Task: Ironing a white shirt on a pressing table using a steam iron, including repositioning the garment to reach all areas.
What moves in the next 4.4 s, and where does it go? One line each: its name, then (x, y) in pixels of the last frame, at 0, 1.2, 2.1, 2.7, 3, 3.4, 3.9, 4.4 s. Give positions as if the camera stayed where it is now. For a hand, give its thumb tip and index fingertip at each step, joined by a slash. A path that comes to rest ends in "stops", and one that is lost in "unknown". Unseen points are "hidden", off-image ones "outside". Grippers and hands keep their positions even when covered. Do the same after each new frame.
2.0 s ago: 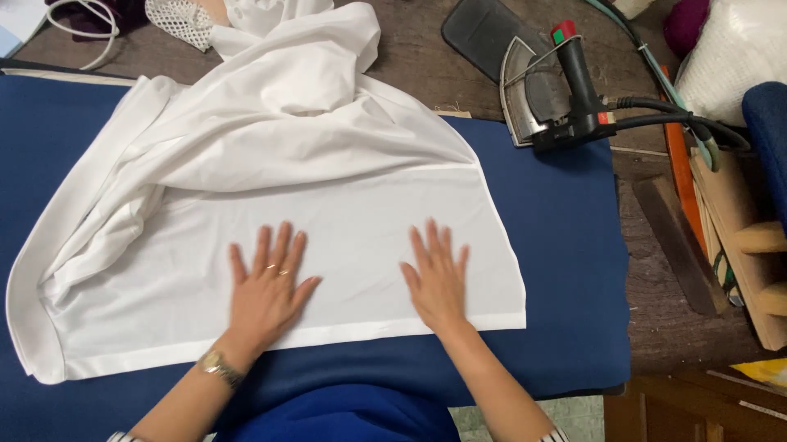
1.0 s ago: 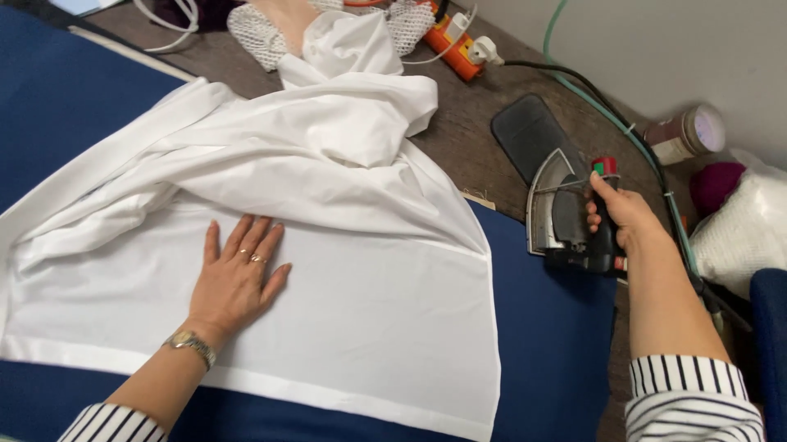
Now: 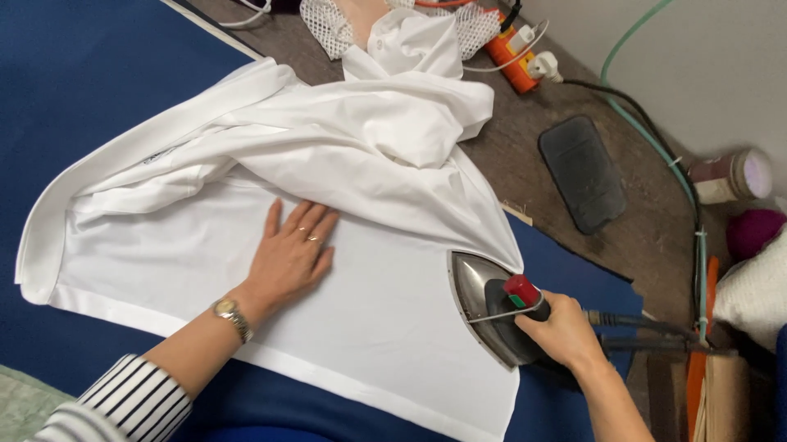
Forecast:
steam iron with black handle: (507, 312) (340, 239) (505, 376) (444, 361) (343, 337) (239, 315) (407, 366) (497, 366)
left hand: (331, 250)/(335, 212) (258, 241)/(244, 197) (245, 246)/(227, 196) (211, 274)/(194, 225) (162, 267)/(142, 222) (105, 247)/(121, 208) (120, 251)/(121, 212) (130, 255)/(127, 212)
right hand: (520, 319)/(520, 307) (328, 232)/(342, 227) (512, 382)/(519, 395) (447, 374)/(459, 368) (327, 352)/(345, 328) (226, 334)/(245, 303) (422, 391)/(430, 373) (505, 360)/(511, 352)

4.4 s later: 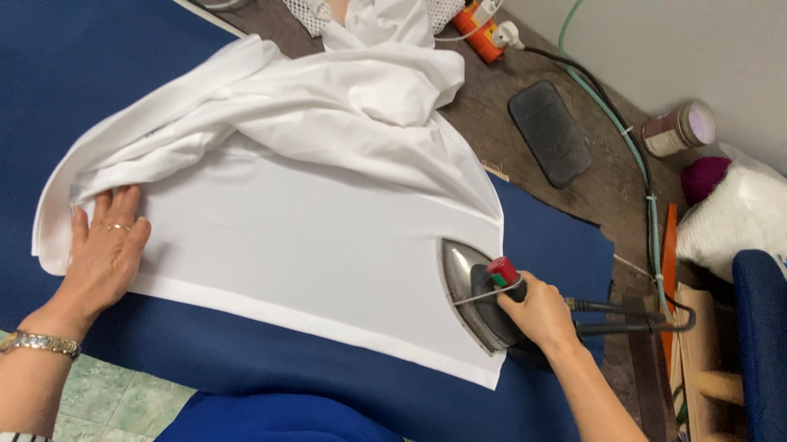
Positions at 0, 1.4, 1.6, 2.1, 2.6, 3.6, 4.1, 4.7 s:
white shirt: (289, 184) (289, 184) (316, 179) (294, 168) (287, 170) (295, 178) (304, 179) (308, 183)
steam iron with black handle: (494, 302) (271, 202) (248, 195) (244, 194) (199, 187) (170, 219) (162, 237) (163, 231)
left hand: (144, 221)/(135, 185) (164, 154)/(162, 142) (155, 139)/(119, 106) (90, 97)/(78, 101) (61, 158)/(19, 142) (59, 224)/(51, 234) stops
right hand: (501, 295)/(505, 290) (266, 192)/(283, 183) (237, 180)/(257, 168) (231, 179)/(253, 166) (182, 173)/(204, 165) (161, 217)/(185, 202) (166, 243)/(183, 216) (167, 236)/(180, 203)

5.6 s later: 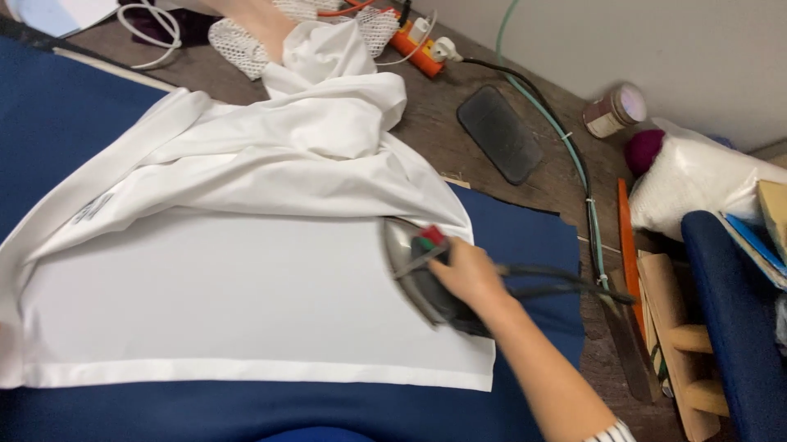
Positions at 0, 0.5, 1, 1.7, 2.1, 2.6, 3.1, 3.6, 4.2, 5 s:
white shirt: hidden hidden (252, 219) (270, 236) (258, 287) (273, 315) (283, 300) (281, 291) (289, 275) (291, 286)
steam iron with black handle: (437, 277) (546, 269) stops
right hand: (428, 263)/(443, 249) (543, 255)/(558, 260) (505, 332)/(509, 326) (481, 336)/(486, 352) (518, 392)/(522, 408) (456, 327)/(457, 335) (388, 162)/(384, 161) (387, 158)/(397, 160) (519, 172)/(530, 167) (470, 405)/(475, 400)

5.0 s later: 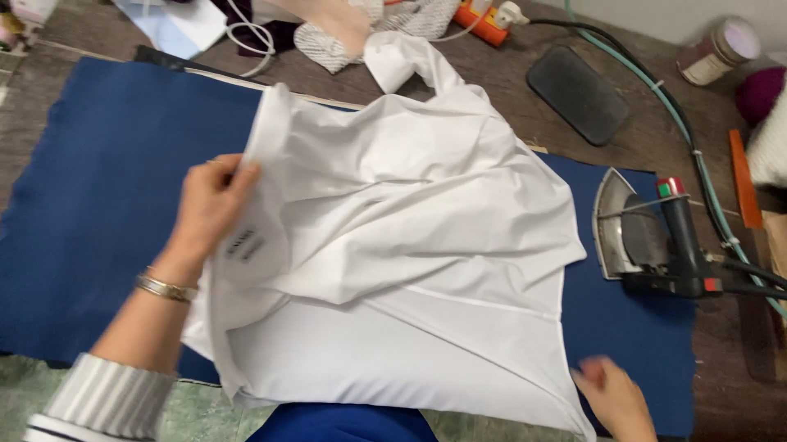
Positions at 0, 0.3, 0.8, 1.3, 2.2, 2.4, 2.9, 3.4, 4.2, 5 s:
white shirt: (393, 252) (429, 259) (493, 264) (526, 272) (413, 261) (408, 262) (354, 241) (356, 215) (389, 204) (365, 214)
left hand: (260, 169)/(254, 188) (409, 270)/(407, 265) (349, 182)/(357, 188) (462, 214)/(447, 196) (52, 423)/(26, 406) (332, 265)/(270, 171) (123, 142)/(130, 154) (83, 19)/(76, 71) (261, 257)/(295, 238) (186, 211)/(141, 228)
right hand: (572, 377)/(577, 372) (406, 231)/(390, 230) (725, 314)/(713, 271) outside (590, 117)/(578, 102) (367, 52)/(368, 92) (488, 148)/(491, 144) (534, 138)/(542, 131) (552, 270)/(558, 271) (575, 345)/(581, 357)

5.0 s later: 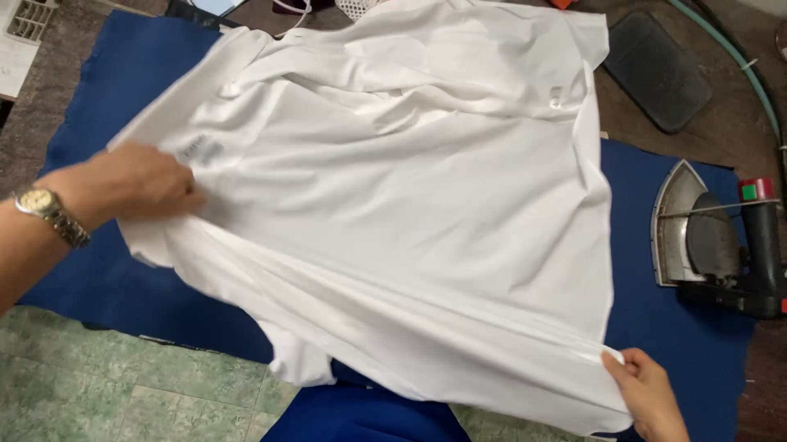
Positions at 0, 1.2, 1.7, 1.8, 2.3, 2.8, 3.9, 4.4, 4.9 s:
white shirt: (393, 203) (389, 199) (404, 205) (403, 209) (402, 216) (395, 197) (381, 202) (395, 210) (389, 210)
left hand: (209, 194)/(164, 211) (291, 176)/(272, 189) (294, 286)/(244, 289) (280, 284)/(243, 288) (251, 282)/(242, 248) (236, 140)/(190, 89) (287, 277)/(287, 262) (328, 314)/(281, 304) (320, 335)/(297, 320)
right hand: (607, 355)/(612, 367) (616, 215)/(630, 220) (590, 331)/(594, 346) (595, 330)/(596, 343) (595, 361)/(600, 373) (606, 148)/(626, 132) (620, 323)/(622, 339) (601, 354)/(604, 363) (596, 363)/(601, 374)

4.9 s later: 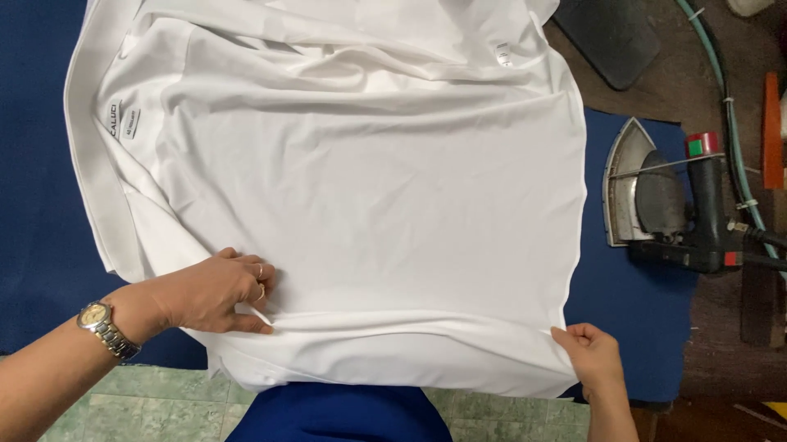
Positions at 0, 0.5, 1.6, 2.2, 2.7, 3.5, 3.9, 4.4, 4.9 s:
white shirt: (338, 190) (323, 178) (334, 182) (329, 199) (331, 212) (346, 207) (355, 208) (367, 196) (377, 174)
steam iron with black handle: (667, 200) (667, 200) (667, 200) (663, 198) (660, 213) (535, 298) (505, 299) (403, 294) (345, 288)
left hand: (268, 335)/(242, 320) (287, 326)/(245, 295) (360, 338)/(357, 336) (384, 333)/(383, 329) (385, 348)/(400, 342) (341, 344)/(335, 318) (297, 354)/(283, 326) (273, 351)/(247, 319) (187, 271)/(179, 264)
right hand: (556, 329)/(561, 339) (539, 273)/(554, 257) (557, 355)/(543, 345) (695, 183)/(713, 186) (658, 186)/(687, 218) (536, 336)/(562, 315) (500, 334)/(532, 317) (373, 342)/(417, 311) (300, 337)/(353, 305)

